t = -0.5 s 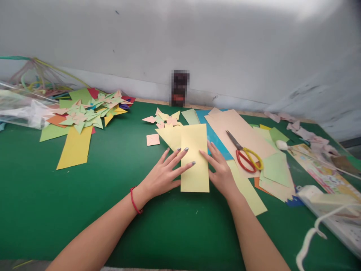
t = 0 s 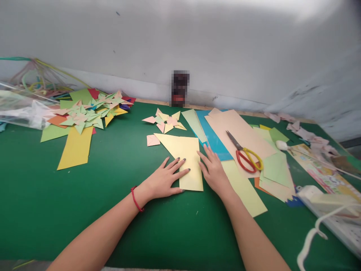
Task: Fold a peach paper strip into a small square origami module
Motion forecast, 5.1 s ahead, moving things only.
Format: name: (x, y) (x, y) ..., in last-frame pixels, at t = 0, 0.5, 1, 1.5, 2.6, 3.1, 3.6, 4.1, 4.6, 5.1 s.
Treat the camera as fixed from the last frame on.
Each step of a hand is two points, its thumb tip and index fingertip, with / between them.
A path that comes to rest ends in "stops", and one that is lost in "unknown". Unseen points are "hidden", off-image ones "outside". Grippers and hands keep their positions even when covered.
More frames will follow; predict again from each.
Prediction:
pale yellow folded paper sheet: (185, 155) (185, 154) (185, 154) (181, 152) (184, 154) (187, 155) (188, 148) (184, 146) (181, 144) (188, 142)
right hand: (201, 162)/(197, 152) (191, 166)/(190, 152) (190, 159)/(192, 144) (180, 150)/(181, 139) (191, 161)/(190, 151) (209, 156)/(207, 150) (200, 159)/(198, 157) (197, 162)/(197, 149) (194, 170)/(191, 165) (196, 168)/(195, 167)

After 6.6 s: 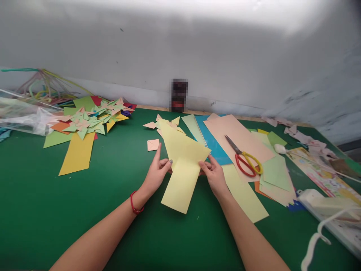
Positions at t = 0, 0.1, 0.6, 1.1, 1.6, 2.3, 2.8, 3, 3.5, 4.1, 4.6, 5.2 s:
pale yellow folded paper sheet: (184, 163) (182, 164) (185, 189) (216, 143) (182, 160) (183, 153) (189, 179) (190, 184) (188, 183) (188, 188) (185, 212) (186, 203)
left hand: (172, 161)/(164, 145) (175, 163)/(177, 156) (185, 185)/(189, 180) (157, 153)/(153, 144) (177, 168)/(182, 157) (169, 161)/(177, 159) (154, 146)/(174, 155) (172, 171)/(176, 173) (175, 170)/(177, 176) (173, 191)/(179, 183) (166, 206)/(173, 201) (174, 177)/(172, 191)
right hand: (201, 161)/(202, 150) (200, 162)/(200, 151) (206, 161)/(197, 168) (237, 152)/(231, 145) (195, 172)/(187, 170) (213, 158)/(206, 159) (214, 157)/(210, 160) (210, 161)/(204, 164) (203, 172)/(198, 163) (203, 177)/(196, 171) (218, 154)/(213, 155) (212, 157)/(206, 161)

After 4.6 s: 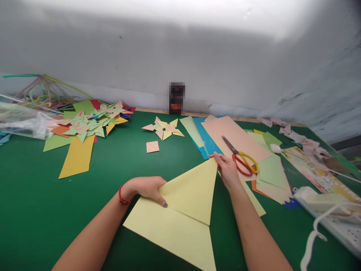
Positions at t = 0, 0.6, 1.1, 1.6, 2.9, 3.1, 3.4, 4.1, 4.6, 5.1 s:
pale yellow folded paper sheet: (184, 212) (184, 203) (181, 205) (179, 221) (189, 170) (188, 170) (185, 163) (187, 141) (186, 149) (176, 137)
scissors with red and yellow handles: (239, 157) (239, 157) (239, 157) (239, 157) (238, 155) (238, 155) (237, 155) (227, 153) (235, 154) (227, 156)
left hand: (165, 207)/(172, 201) (172, 178)/(171, 192) (178, 172)/(177, 183) (175, 168)/(176, 176) (174, 169)/(173, 174) (173, 168)/(173, 172) (171, 164)/(171, 168) (171, 144)/(172, 147) (172, 155)/(175, 154) (163, 142)/(160, 151)
right hand: (215, 154)/(210, 156) (209, 158)/(204, 162) (194, 172)/(188, 169) (186, 183)/(181, 184) (248, 159)/(248, 158) (241, 164)/(248, 161) (242, 162)/(248, 162) (210, 151)/(212, 153) (213, 154)/(216, 154) (216, 152)/(212, 153)

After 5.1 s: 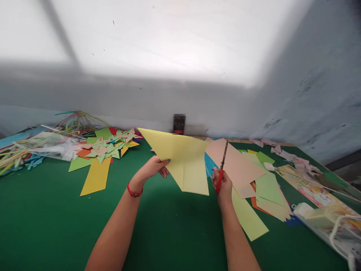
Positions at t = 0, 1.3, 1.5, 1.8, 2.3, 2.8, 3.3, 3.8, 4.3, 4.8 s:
pale yellow folded paper sheet: (182, 157) (168, 130) (174, 133) (174, 133) (174, 133) (173, 132) (171, 132) (173, 134) (176, 136) (176, 137)
scissors with red and yellow handles: (221, 170) (192, 178) (193, 176) (192, 176) (192, 176) (192, 177) (193, 178) (191, 177) (193, 177) (194, 177)
left hand: (172, 161)/(169, 168) (169, 141)/(170, 148) (173, 143)/(174, 150) (172, 143)/(173, 151) (172, 143)/(173, 152) (172, 143)/(173, 152) (171, 142)/(173, 151) (173, 146)/(171, 159) (174, 151)/(173, 161) (175, 150)/(174, 155)
right hand: (215, 169)/(213, 171) (190, 178)/(191, 190) (192, 177)/(191, 190) (192, 177)/(190, 191) (192, 177)/(191, 190) (190, 178)/(193, 191) (189, 182)/(196, 191) (191, 182)/(189, 190) (192, 180)/(193, 190) (192, 179)/(193, 190)

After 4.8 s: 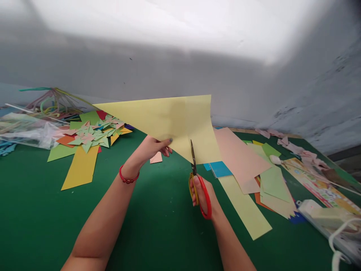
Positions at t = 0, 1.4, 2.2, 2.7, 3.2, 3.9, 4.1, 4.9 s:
left hand: (173, 140)/(171, 146) (173, 141)/(170, 149) (172, 141)/(170, 148) (172, 142)/(169, 150) (178, 146)/(174, 155) stops

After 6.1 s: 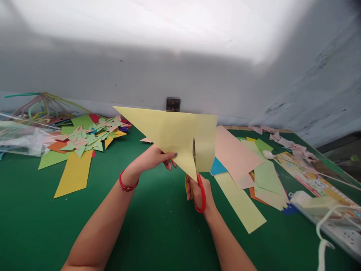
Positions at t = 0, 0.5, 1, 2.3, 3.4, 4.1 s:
left hand: (178, 155)/(177, 159) (177, 154)/(177, 158) (176, 152)/(175, 157) (179, 149)/(178, 157) (170, 141)/(173, 145) (172, 148)/(170, 146)

